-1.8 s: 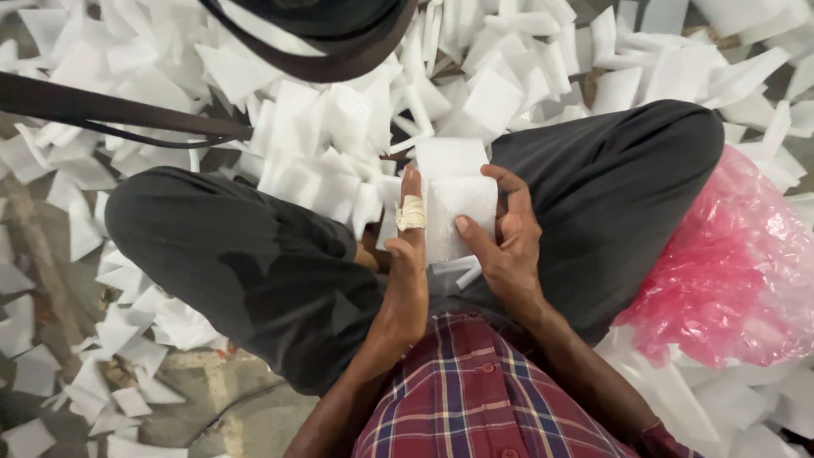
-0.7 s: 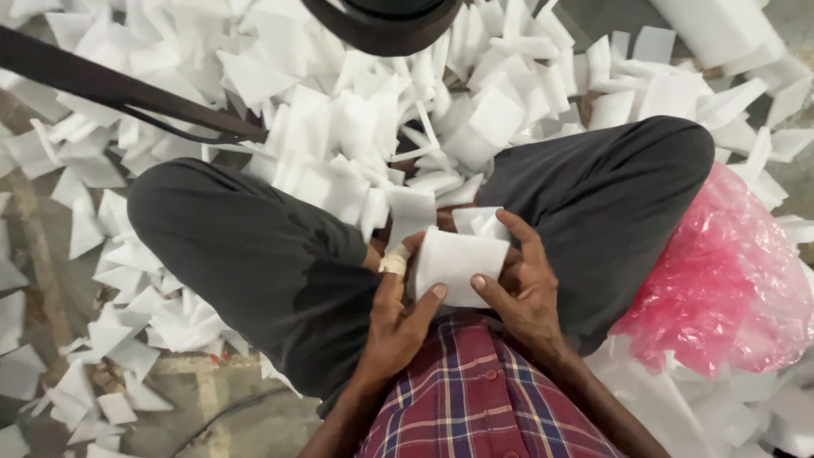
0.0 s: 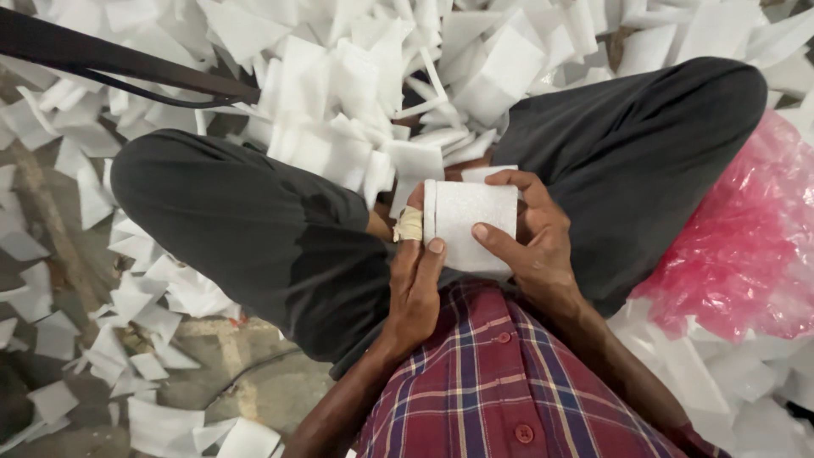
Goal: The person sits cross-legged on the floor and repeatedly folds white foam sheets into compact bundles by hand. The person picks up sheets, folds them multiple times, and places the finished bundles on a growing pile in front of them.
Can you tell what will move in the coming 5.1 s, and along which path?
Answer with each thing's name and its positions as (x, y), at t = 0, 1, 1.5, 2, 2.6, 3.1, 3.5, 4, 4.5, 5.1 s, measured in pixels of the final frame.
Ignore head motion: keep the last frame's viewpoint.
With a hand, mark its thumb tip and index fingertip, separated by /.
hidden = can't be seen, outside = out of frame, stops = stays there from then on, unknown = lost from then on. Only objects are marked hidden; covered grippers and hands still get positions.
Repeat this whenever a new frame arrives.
white folded foam sheet: (471, 225) (471, 156) (466, 73) (483, 197) (492, 211) (482, 186) (471, 173) (458, 74) (448, 129) (441, 191)
left hand: (436, 244)/(423, 193) (330, 206)/(395, 99) (490, 135)/(445, 67) (502, 236)/(444, 150) (509, 247)/(455, 167) (489, 233)/(436, 151) (462, 213)/(418, 158) (430, 116)/(380, 59) (438, 212)/(392, 169) (402, 194)/(377, 145)
right hand: (476, 225)/(481, 200) (472, 137)/(460, 99) (455, 44)/outside (472, 181)/(467, 154) (489, 190)/(477, 173) (508, 184)/(516, 127) (497, 174)/(509, 133) (492, 96)/(493, 96) (485, 187)/(491, 185) (511, 197)/(510, 172)

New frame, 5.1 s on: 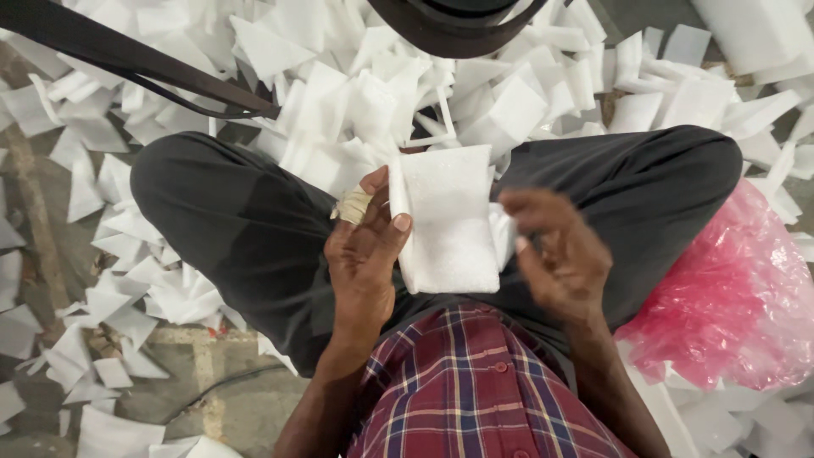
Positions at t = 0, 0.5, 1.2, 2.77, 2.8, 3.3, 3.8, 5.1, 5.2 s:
white folded foam sheet: (445, 219) (480, 137) (493, 238) (503, 267) (502, 265) (503, 259) hidden hidden hidden
left hand: (409, 218)/(390, 170) (417, 120)/(430, 98) (463, 218)/(468, 188) (482, 250)/(485, 214) (482, 250)/(484, 214) (418, 219)/(434, 218) (412, 178)/(388, 160) (366, 118)/(359, 93) (394, 135)/(379, 108)
right hand: (509, 232)/(512, 209) (498, 113)/(542, 29) (510, 219)/(527, 183) (530, 255)/(549, 212) (530, 253)/(548, 212) (525, 233)/(517, 201) outside (485, 186)/(471, 131) (496, 195)/(482, 137)

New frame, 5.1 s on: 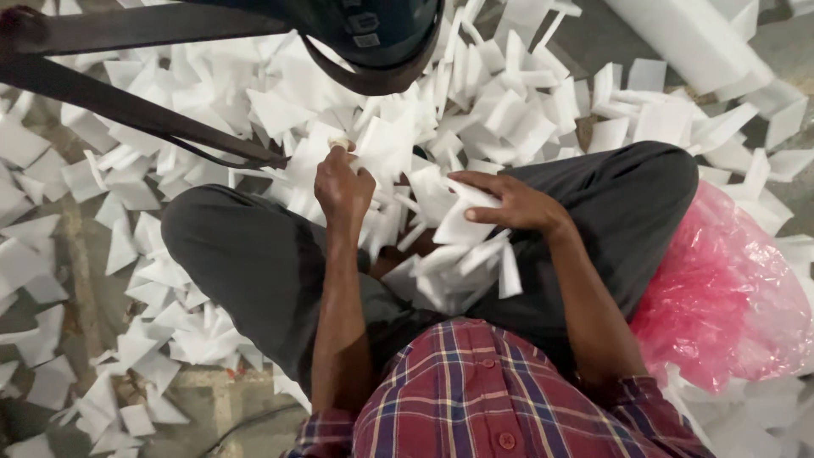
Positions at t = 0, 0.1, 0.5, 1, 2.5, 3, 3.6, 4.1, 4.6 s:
white folded foam sheet: (467, 214) (473, 219) (482, 230) (464, 216) (461, 225) (461, 221) (451, 220) (431, 145) (440, 177)
left hand: (358, 169)/(351, 148) (382, 181)/(368, 159) (420, 212)/(411, 184) (454, 220)/(443, 200) (431, 234)/(422, 195) (428, 242)/(421, 193) (381, 238)/(409, 195) (316, 171)/(386, 112) (407, 204)/(400, 152)
right hand: (466, 219)/(450, 172) (476, 226)/(460, 176) (477, 212)/(471, 200) (471, 187)/(491, 164) (473, 224)/(492, 188) (473, 223)/(494, 181) (462, 217)/(478, 177) (438, 130)/(459, 87) (447, 171)/(462, 137)

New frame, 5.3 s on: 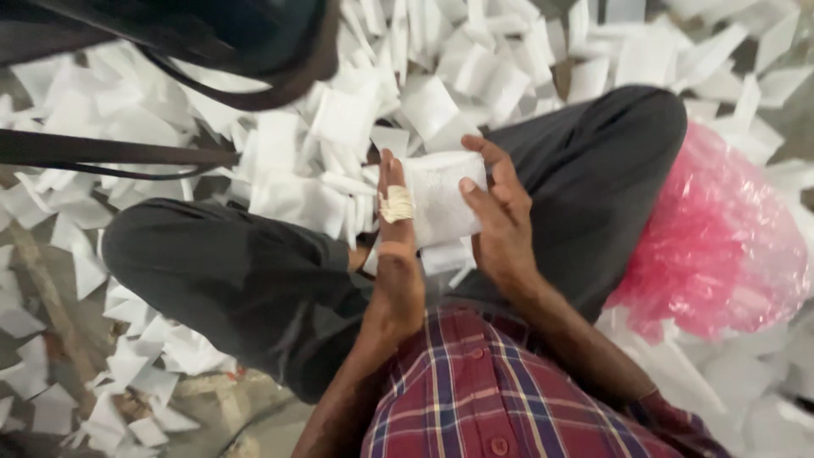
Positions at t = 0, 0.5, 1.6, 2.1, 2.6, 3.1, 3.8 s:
white folded foam sheet: (444, 197) (441, 208) (435, 227) (422, 211) (406, 147) (404, 148) (439, 229)
left hand: (391, 250)/(390, 165) (341, 270)/(361, 173) (399, 241)/(383, 186) (382, 226)/(367, 176) (283, 192)/(334, 119) (393, 161)/(347, 113) (434, 253)/(404, 198)
right hand: (462, 185)/(465, 141) (465, 233)/(483, 157) (435, 228)/(449, 182) (420, 210)/(432, 167) (401, 141)/(412, 89) (391, 149)/(401, 103) (426, 222)/(429, 189)

